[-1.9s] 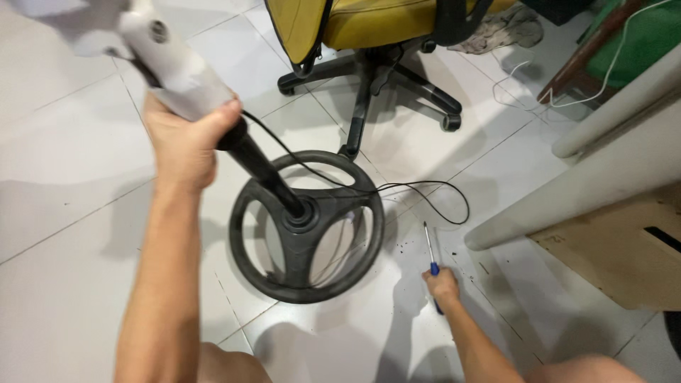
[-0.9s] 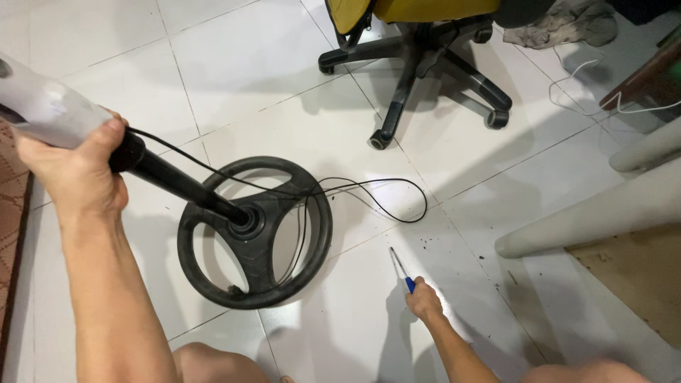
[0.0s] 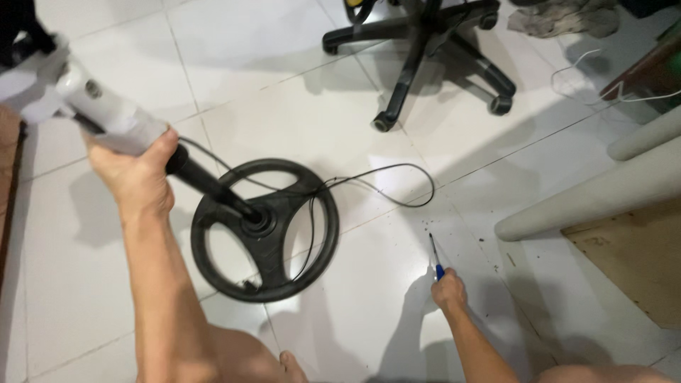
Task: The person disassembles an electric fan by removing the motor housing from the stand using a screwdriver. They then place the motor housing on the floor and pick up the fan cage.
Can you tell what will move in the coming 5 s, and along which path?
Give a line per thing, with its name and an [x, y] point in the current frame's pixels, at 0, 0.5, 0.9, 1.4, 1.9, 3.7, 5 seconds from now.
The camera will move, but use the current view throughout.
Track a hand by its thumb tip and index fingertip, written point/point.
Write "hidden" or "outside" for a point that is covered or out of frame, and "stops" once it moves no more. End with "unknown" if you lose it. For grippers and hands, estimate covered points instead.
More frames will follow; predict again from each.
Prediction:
pedestal fan stand with black motor: [177, 160] [190, 164] [259, 182] [374, 175] [277, 180] [386, 149] hidden
blue-handled screwdriver: [438, 271] [356, 310] [406, 290] [368, 308] [402, 253] outside outside
black power cord with plug: [367, 176] [367, 176] [367, 176] [367, 176] [434, 190] [507, 209] [515, 206]
left hand: [174, 135]/[103, 99] [198, 126]/[126, 92] [302, 127]/[258, 91] [421, 154]/[389, 101] [315, 120]/[264, 67] [408, 122]/[366, 74] unknown
right hand: [438, 281]/[446, 271] [370, 316]/[365, 305] [405, 302]/[410, 293] [374, 319]/[370, 303] [391, 244]/[398, 250] outside [644, 73]/[634, 53]

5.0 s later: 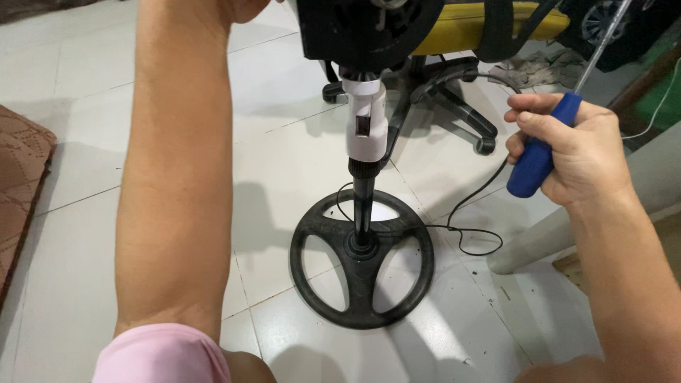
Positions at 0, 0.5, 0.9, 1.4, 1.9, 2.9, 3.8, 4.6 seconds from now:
pedestal fan stand with black motor: hidden hidden hidden [416, 152] [350, 118] stops
blue-handled screwdriver: [562, 115] [500, 148] [471, 147] [570, 104] outside hidden outside outside
black power cord with plug: [458, 213] [446, 208] [443, 186] [620, 66] hidden hidden outside hidden
right hand: [520, 115]/[515, 102] [475, 155]/[470, 148] [451, 159]/[446, 156] [533, 130]/[521, 130] outside unknown

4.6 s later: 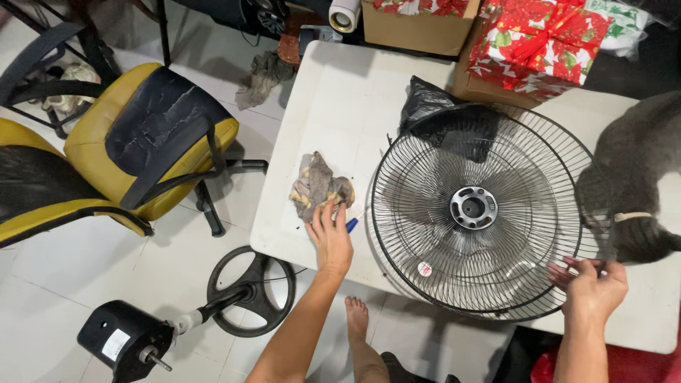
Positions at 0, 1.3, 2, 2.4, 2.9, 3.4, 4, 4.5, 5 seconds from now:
black power cord with plug: [301, 270] [279, 281] [80, 306] outside outside stops
black wire rear fan grille: [479, 210] [259, 259] [206, 258] [146, 298] outside outside [140, 380] [133, 382] [188, 328]
left hand: [340, 231]/[343, 207] [244, 311]/[240, 301] [24, 365]/[14, 344] outside outside outside outside outside outside
right hand: [581, 263]/[589, 262] [435, 234]/[437, 235] [378, 234]/[377, 225] [316, 242]/[316, 233] [271, 272]/[267, 259] [281, 288]/[273, 278] [273, 261]/[266, 252] [256, 264]/[248, 254] [260, 257]/[253, 248]

